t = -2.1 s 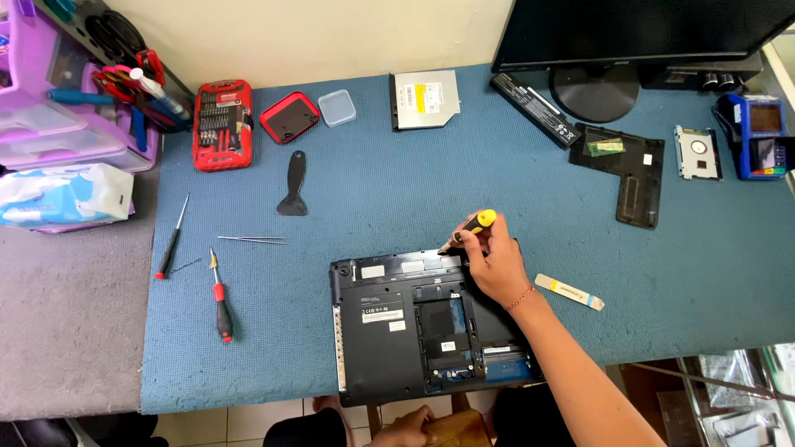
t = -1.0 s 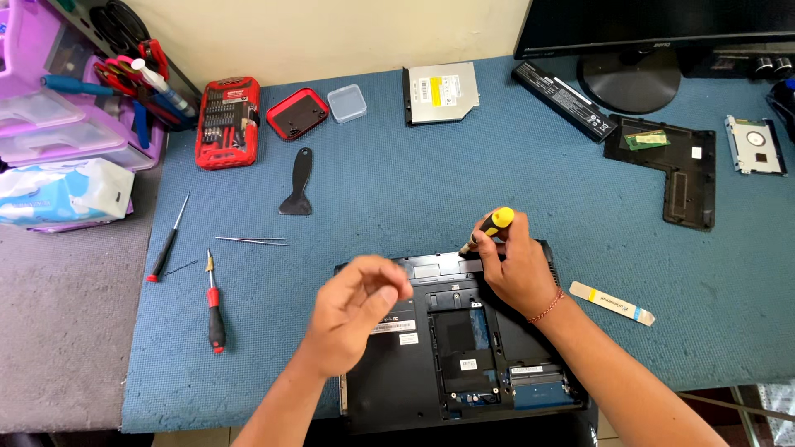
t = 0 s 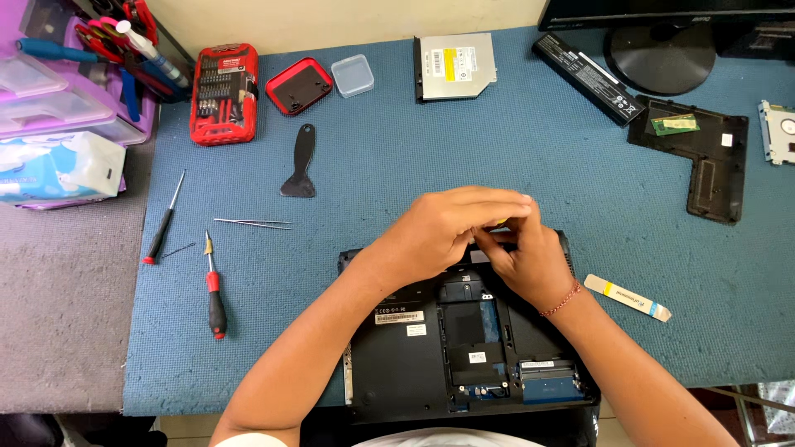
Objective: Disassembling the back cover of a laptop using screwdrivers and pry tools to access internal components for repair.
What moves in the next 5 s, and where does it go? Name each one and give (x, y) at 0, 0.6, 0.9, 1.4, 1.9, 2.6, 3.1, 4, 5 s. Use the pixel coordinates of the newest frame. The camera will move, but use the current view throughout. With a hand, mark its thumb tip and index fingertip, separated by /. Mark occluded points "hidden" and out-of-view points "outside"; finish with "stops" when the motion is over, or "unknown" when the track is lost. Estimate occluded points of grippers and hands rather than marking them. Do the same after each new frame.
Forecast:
yellow and black screwdriver: (494, 227) (488, 217) (488, 219) (486, 222) (484, 224) (487, 219) (489, 216) (505, 180) (402, 211)
left hand: (485, 215)/(525, 215) (502, 217)/(499, 206) (502, 226)/(506, 215) (495, 241)/(509, 226) (503, 230)/(499, 210) (509, 227)/(530, 198) (510, 227)/(510, 184) (442, 201)/(429, 194) (364, 236)/(358, 220)
right hand: (476, 230)/(507, 215) (468, 232)/(482, 217) (491, 232)/(488, 222) (485, 234)/(477, 221) (470, 245)/(473, 227) (488, 238)/(481, 227) (478, 237)/(484, 226) (509, 181)/(523, 166) (398, 222)/(396, 188)

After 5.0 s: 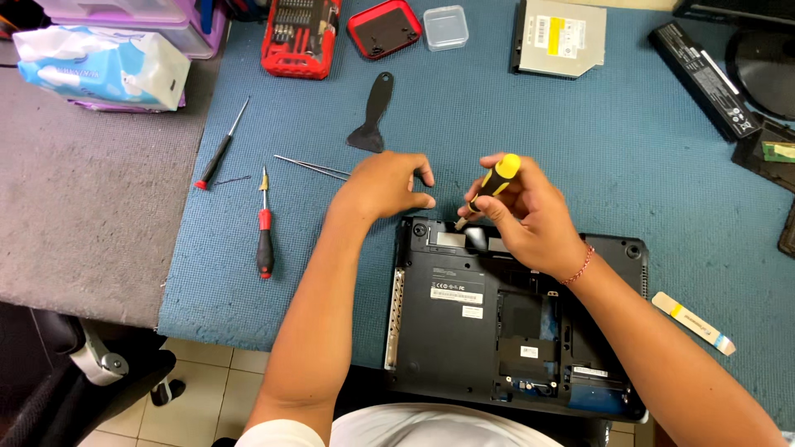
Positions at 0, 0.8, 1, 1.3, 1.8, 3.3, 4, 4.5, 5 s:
yellow and black screwdriver: (488, 189) (494, 182) (495, 182) (497, 182) (499, 182) (478, 199) (467, 211) stops
left hand: (427, 206)/(423, 189) (430, 208)/(424, 189) (430, 208)/(425, 189) (429, 208)/(424, 189) (429, 212)/(424, 189) (486, 201)/(499, 192) (483, 204)/(495, 199) (476, 191)/(491, 198) (489, 200)/(500, 185)
right hand: (481, 200)/(488, 163) (486, 189)/(491, 155) (486, 190)/(491, 155) (489, 189)/(494, 154) (491, 189)/(495, 156) (465, 210)/(472, 204) (467, 220)/(460, 200) (477, 204)/(466, 187) (476, 202)/(467, 184)

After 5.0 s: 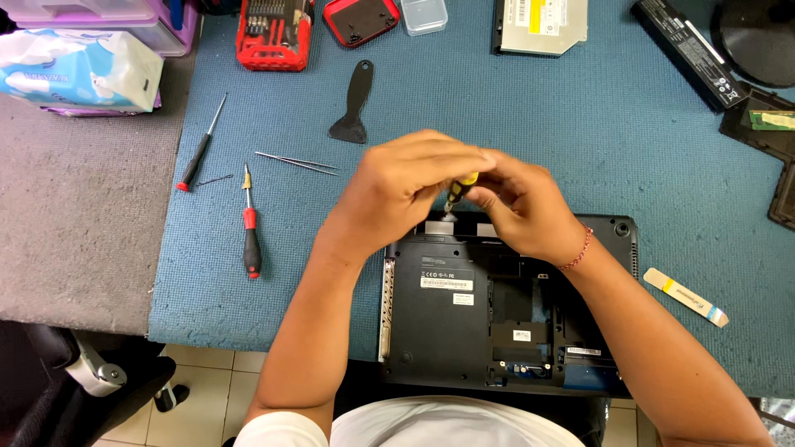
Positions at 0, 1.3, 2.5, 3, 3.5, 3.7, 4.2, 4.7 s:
yellow and black screwdriver: (460, 190) (530, 251) (531, 205) (528, 137) (481, 159) (477, 161) (474, 166) (472, 169)
left hand: (479, 182)/(489, 166) (436, 162)/(488, 133) (482, 158)/(484, 150) (463, 186)/(457, 180) (448, 214)/(447, 203) (439, 215)/(442, 206) stops
right hand: (467, 186)/(457, 169) (479, 203)/(475, 190) (533, 186)/(508, 177) (510, 153)/(499, 136) (476, 173)/(521, 105) (471, 175)/(506, 112) (468, 178)/(499, 118) (467, 180)/(497, 121)

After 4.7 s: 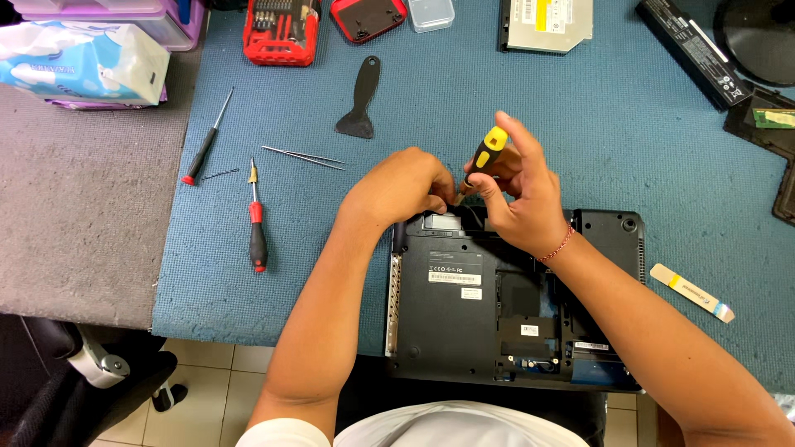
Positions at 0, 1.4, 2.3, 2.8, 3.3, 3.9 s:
yellow and black screwdriver: (479, 163) (461, 184) (471, 165) (492, 154) (544, 120) (550, 124)
left hand: (445, 212)/(448, 205) (485, 199)/(496, 185) (489, 165)/(508, 146) (471, 154)/(469, 109) (467, 144)/(474, 150) (493, 148)/(494, 143)
right hand: (475, 174)/(506, 114) (455, 202)/(457, 183) (465, 187)/(466, 171) (479, 176)/(484, 134) (536, 129)/(550, 102) (529, 129)/(546, 115)

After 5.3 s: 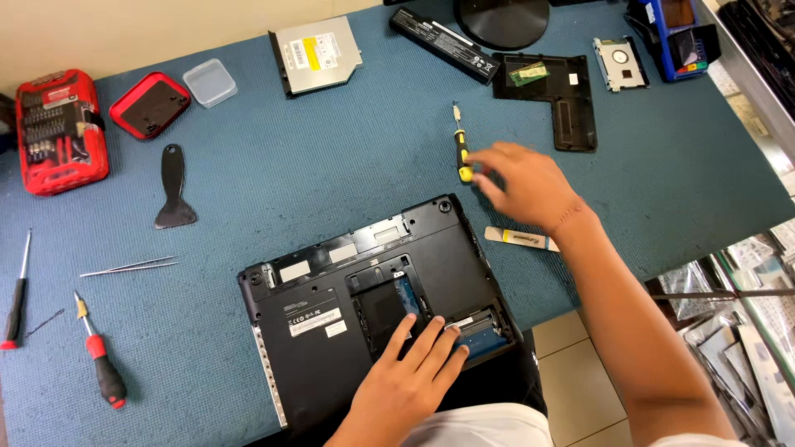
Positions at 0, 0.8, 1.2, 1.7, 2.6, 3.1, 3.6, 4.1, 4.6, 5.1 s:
black laptop: (376, 317) (376, 317) (374, 309) (395, 291) (310, 297) (335, 293) (326, 284) (313, 291) (322, 303) (331, 294)
flat metal pry tool with yellow and blue bands: (523, 238) (524, 280) (503, 291) (572, 263) hidden hidden hidden (425, 420) (451, 348) (408, 345)
left hand: (452, 372)/(460, 355) (429, 391)/(418, 358) (293, 360)/(245, 334) (292, 315)/(258, 290) (218, 160)/(254, 133) (254, 202)/(252, 167) outside outside outside/(392, 428) outside/(403, 419)
right hand: (481, 178)/(469, 166) (499, 279)/(514, 285) (474, 292)/(496, 284) (506, 324)/(558, 280) outside outside/(410, 423) outside/(402, 401) outside/(417, 425) (445, 357)/(433, 352) (414, 357)/(399, 332)

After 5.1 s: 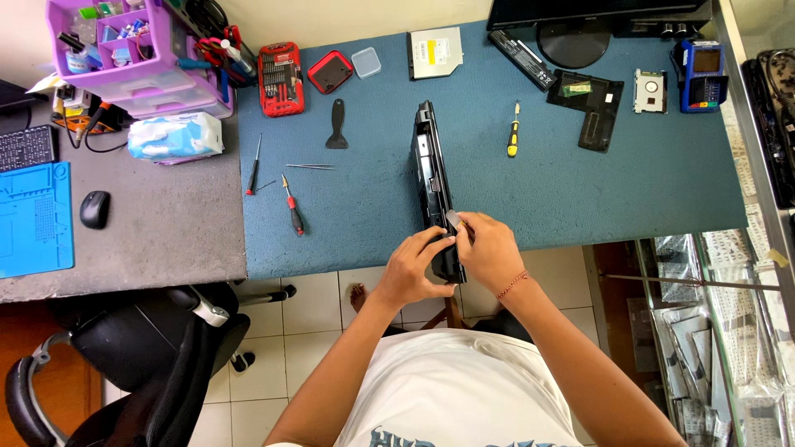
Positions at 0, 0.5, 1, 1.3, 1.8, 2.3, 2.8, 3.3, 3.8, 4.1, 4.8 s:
flat metal pry tool with yellow and blue bands: (458, 223) (461, 222) (458, 220) (454, 218) (459, 225) (464, 231) (469, 238) hidden hidden hidden hidden
right hand: (460, 227)/(456, 218) (462, 226)/(459, 215) (459, 227)/(457, 215) (458, 233)/(457, 217) (450, 233)/(456, 234) (450, 224)/(458, 230) (450, 220)/(457, 231) (447, 196)/(456, 203) stops

